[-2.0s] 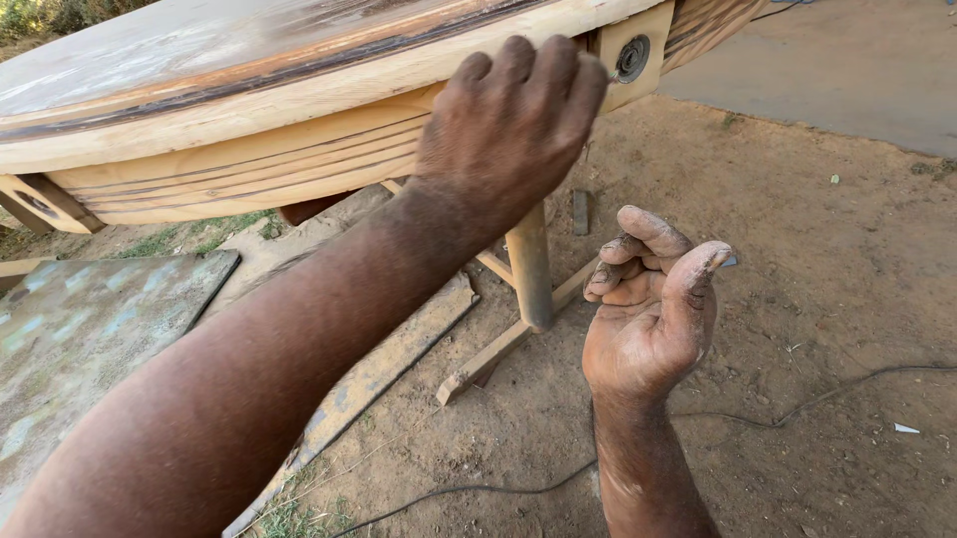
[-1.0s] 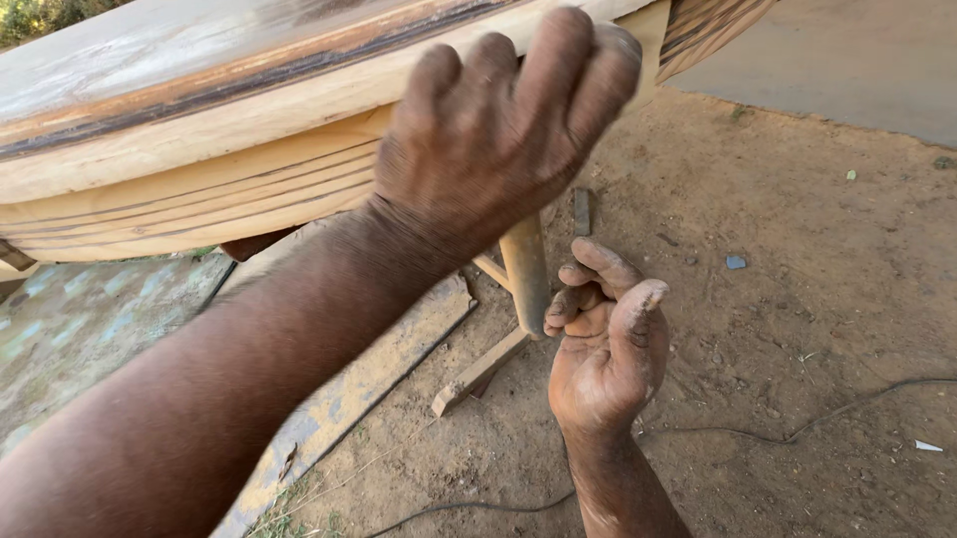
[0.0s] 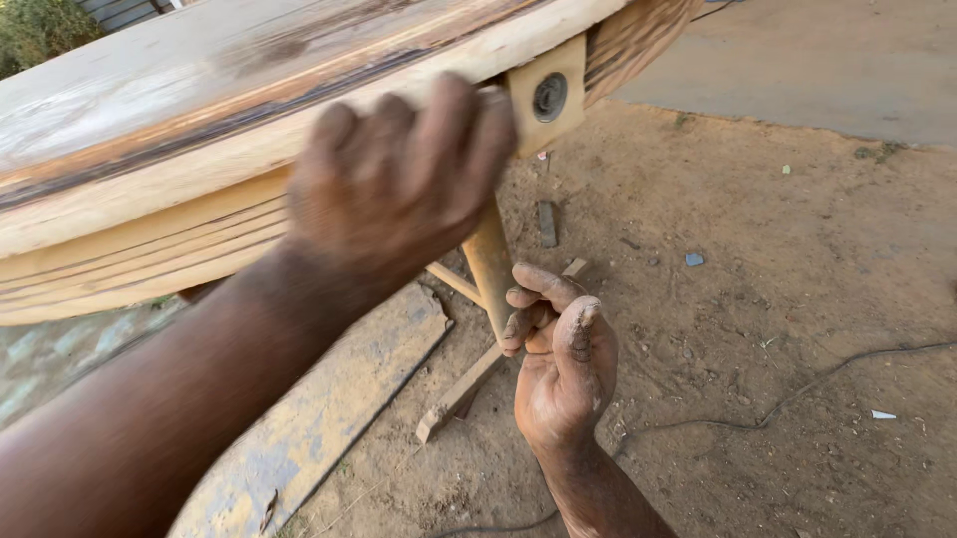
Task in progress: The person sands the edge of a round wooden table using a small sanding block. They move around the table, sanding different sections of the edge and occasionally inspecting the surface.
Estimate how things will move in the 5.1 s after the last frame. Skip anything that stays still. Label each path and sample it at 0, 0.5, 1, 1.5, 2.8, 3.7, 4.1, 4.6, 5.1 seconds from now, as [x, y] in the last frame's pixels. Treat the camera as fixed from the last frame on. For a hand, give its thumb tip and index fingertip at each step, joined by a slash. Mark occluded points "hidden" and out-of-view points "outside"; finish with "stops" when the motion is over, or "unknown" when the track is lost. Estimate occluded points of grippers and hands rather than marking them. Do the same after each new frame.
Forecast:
left hand: [481, 93]/[470, 82] [498, 68]/[494, 66] [414, 114]/[404, 102] [443, 143]/[418, 124] [475, 106]/[474, 81] [477, 111]/[466, 100] [500, 87]/[498, 77] [447, 114]/[432, 117] [399, 176]/[379, 149]
right hand: [584, 310]/[527, 272] [573, 305]/[511, 272] [562, 323]/[504, 285] [602, 313]/[536, 275] [566, 302]/[506, 271] [598, 294]/[538, 263] [571, 304]/[508, 275] [566, 316]/[507, 280] [582, 316]/[519, 284]

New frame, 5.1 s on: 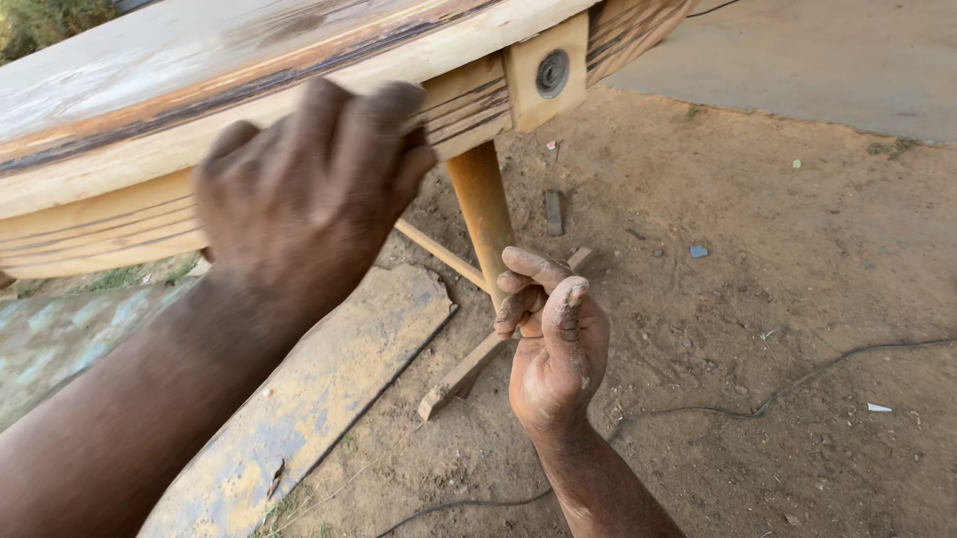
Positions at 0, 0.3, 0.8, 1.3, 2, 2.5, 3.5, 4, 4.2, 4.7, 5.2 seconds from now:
folded red-brown sandpaper with green backing: hidden hidden hidden hidden hidden hidden hidden hidden hidden [422, 247] [389, 250]
left hand: [404, 151]/[386, 124] [468, 111]/[461, 81] [483, 97]/[482, 80] [464, 107]/[449, 77] [457, 102]/[457, 84] [384, 145]/[367, 129] [368, 127]/[363, 117] [397, 111]/[412, 86] [201, 190]/[158, 177] [446, 283]/[407, 226] [390, 321]/[381, 252]
right hand: [576, 292]/[517, 261] [557, 291]/[501, 259] [554, 282]/[499, 258] [581, 291]/[509, 254] [570, 290]/[495, 260] [563, 287]/[493, 261] [524, 275]/[467, 263] [508, 267]/[455, 254] [517, 263]/[466, 246] [388, 308]/[404, 231] [381, 285]/[402, 221]

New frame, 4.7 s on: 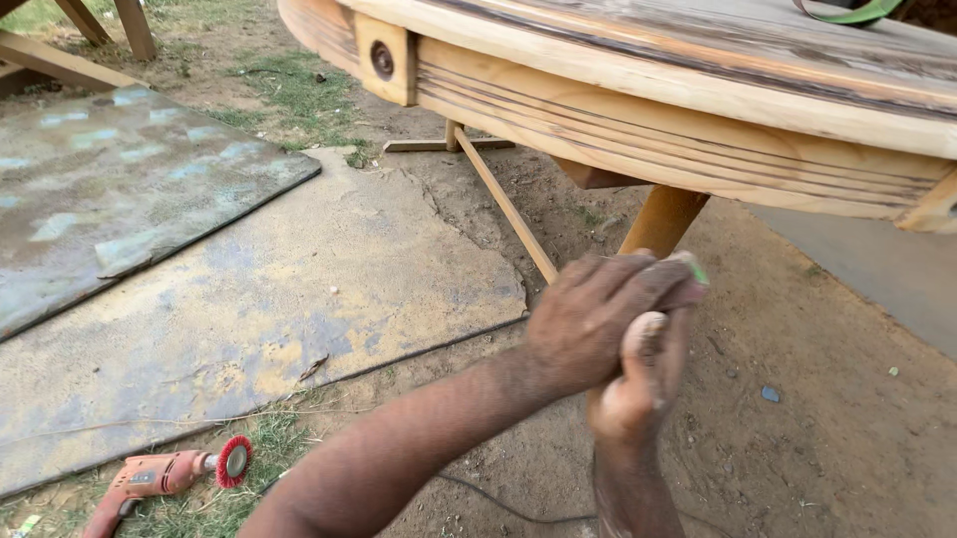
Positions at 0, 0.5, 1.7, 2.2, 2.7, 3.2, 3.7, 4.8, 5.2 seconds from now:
folded red-brown sandpaper with green backing: [689, 284] [665, 272] [691, 310] [712, 299] [718, 292] [654, 146] [669, 154] [608, 126] [559, 108]
left hand: [667, 321]/[681, 259] [626, 329]/[650, 268] [664, 337]/[674, 298] [669, 325]/[673, 300] [678, 309]/[675, 298] [539, 208]/[542, 202] [476, 189]/[471, 182] [530, 209]/[525, 200] [496, 212]/[489, 206]
right hand: [653, 321]/[678, 262] [646, 297]/[673, 251] [696, 308]/[707, 272] [703, 309]/[722, 276] [701, 302]/[721, 278] [631, 152]/[665, 124] [646, 147]/[672, 140] [605, 133]/[623, 116] [544, 113]/[571, 79]

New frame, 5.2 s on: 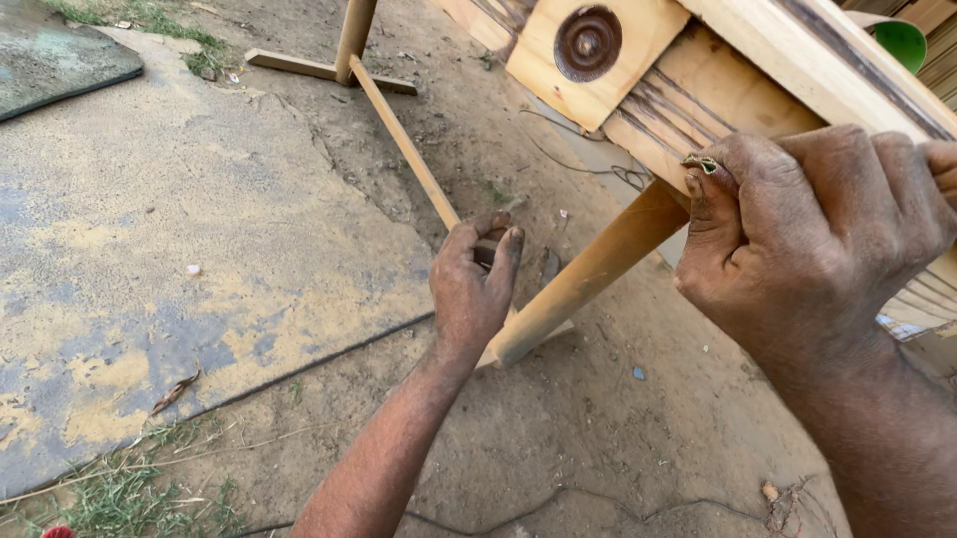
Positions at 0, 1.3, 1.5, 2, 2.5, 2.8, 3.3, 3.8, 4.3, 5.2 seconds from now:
folded red-brown sandpaper with green backing: [707, 170] [651, 130] [648, 133] [642, 138] [732, 192] [681, 156] [761, 196] [834, 248] [803, 193] [733, 135]
left hand: [519, 235]/[506, 223] [528, 244]/[517, 233] [527, 242]/[515, 235] [545, 259]/[537, 251] [524, 250]/[516, 244] [532, 258]/[525, 250] [526, 248]/[520, 242] [510, 247]/[502, 241] [518, 253]/[513, 246] [533, 263]/[525, 254]
right hand: [688, 171]/[730, 140] [674, 151]/[691, 124] [657, 112]/[671, 101] [684, 154]/[691, 137] [704, 174]/[736, 152] [692, 163]/[705, 144] [720, 196]/[743, 198] [817, 260]/[826, 243] [792, 189]/[814, 180] [725, 150]/[745, 144]

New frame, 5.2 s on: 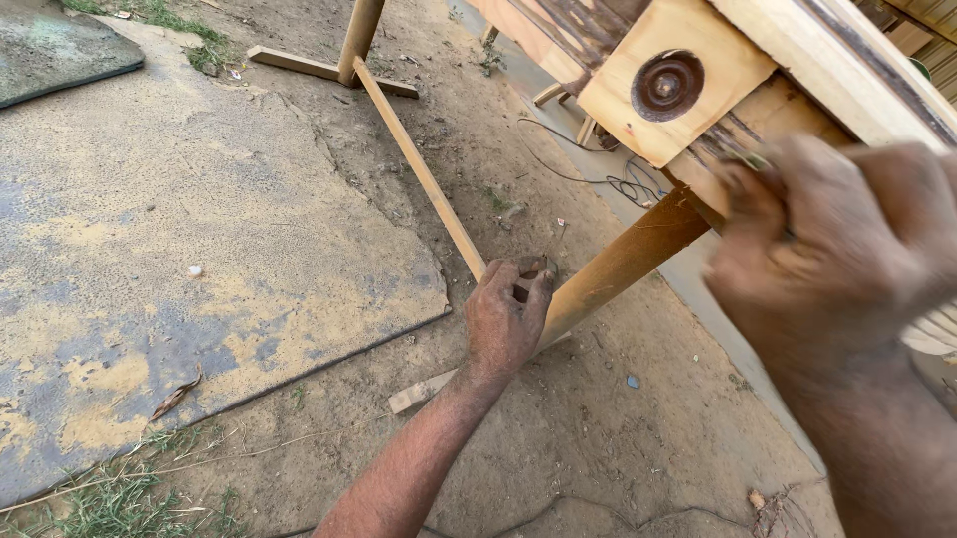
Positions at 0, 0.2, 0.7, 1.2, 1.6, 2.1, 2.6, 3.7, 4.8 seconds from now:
folded red-brown sandpaper with green backing: [760, 167] [798, 224] [841, 244] [799, 216] [815, 229] [722, 148] [701, 140] [834, 230] [766, 174]
left hand: [545, 278]/[537, 267] [550, 286]/[540, 277] [553, 277]/[547, 271] [543, 276]/[536, 269] [544, 277]/[537, 269] [572, 284]/[561, 274] [590, 298]/[580, 286] [577, 289]/[570, 282] [586, 291]/[577, 280]
right hand: [751, 182]/[771, 177] [764, 206]/[786, 203] [760, 203]/[781, 202] [767, 198]/[787, 201] [763, 213]/[784, 212] [748, 140]/[774, 148] [726, 178]/[765, 170] [803, 202]/[830, 190] [771, 178]/[799, 175]

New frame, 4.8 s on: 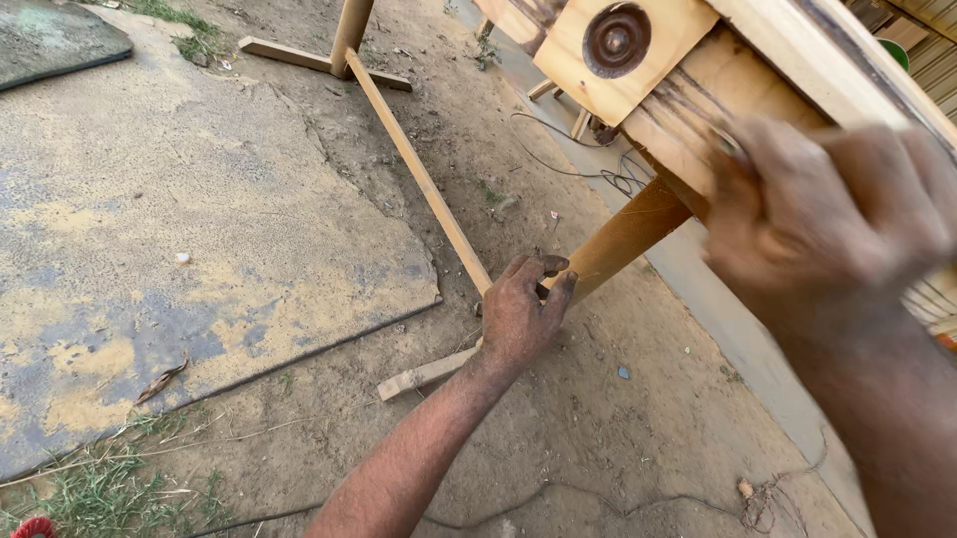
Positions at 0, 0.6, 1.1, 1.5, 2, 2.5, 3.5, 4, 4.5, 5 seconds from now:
folded red-brown sandpaper with green backing: [728, 146] [800, 198] [693, 118] [727, 135] [672, 98] [688, 127] [846, 215] [814, 171] [862, 205] [902, 171]
left hand: [565, 273]/[557, 263] [557, 269]/[547, 264] [567, 277]/[557, 266] [572, 277]/[562, 267] [568, 277]/[560, 267] [573, 284]/[564, 276] [562, 282]/[552, 276] [559, 280]/[549, 274] [540, 260]/[533, 256] [557, 273]/[552, 264]
right hand: [733, 150]/[760, 147] [728, 170]/[755, 168] [717, 141]/[739, 140] [727, 139]/[744, 139] [711, 112]/[727, 109] [696, 151]/[728, 141] [807, 206]/[823, 198] [761, 142]/[770, 136] [825, 201]/[829, 201] [800, 144]/[804, 157]

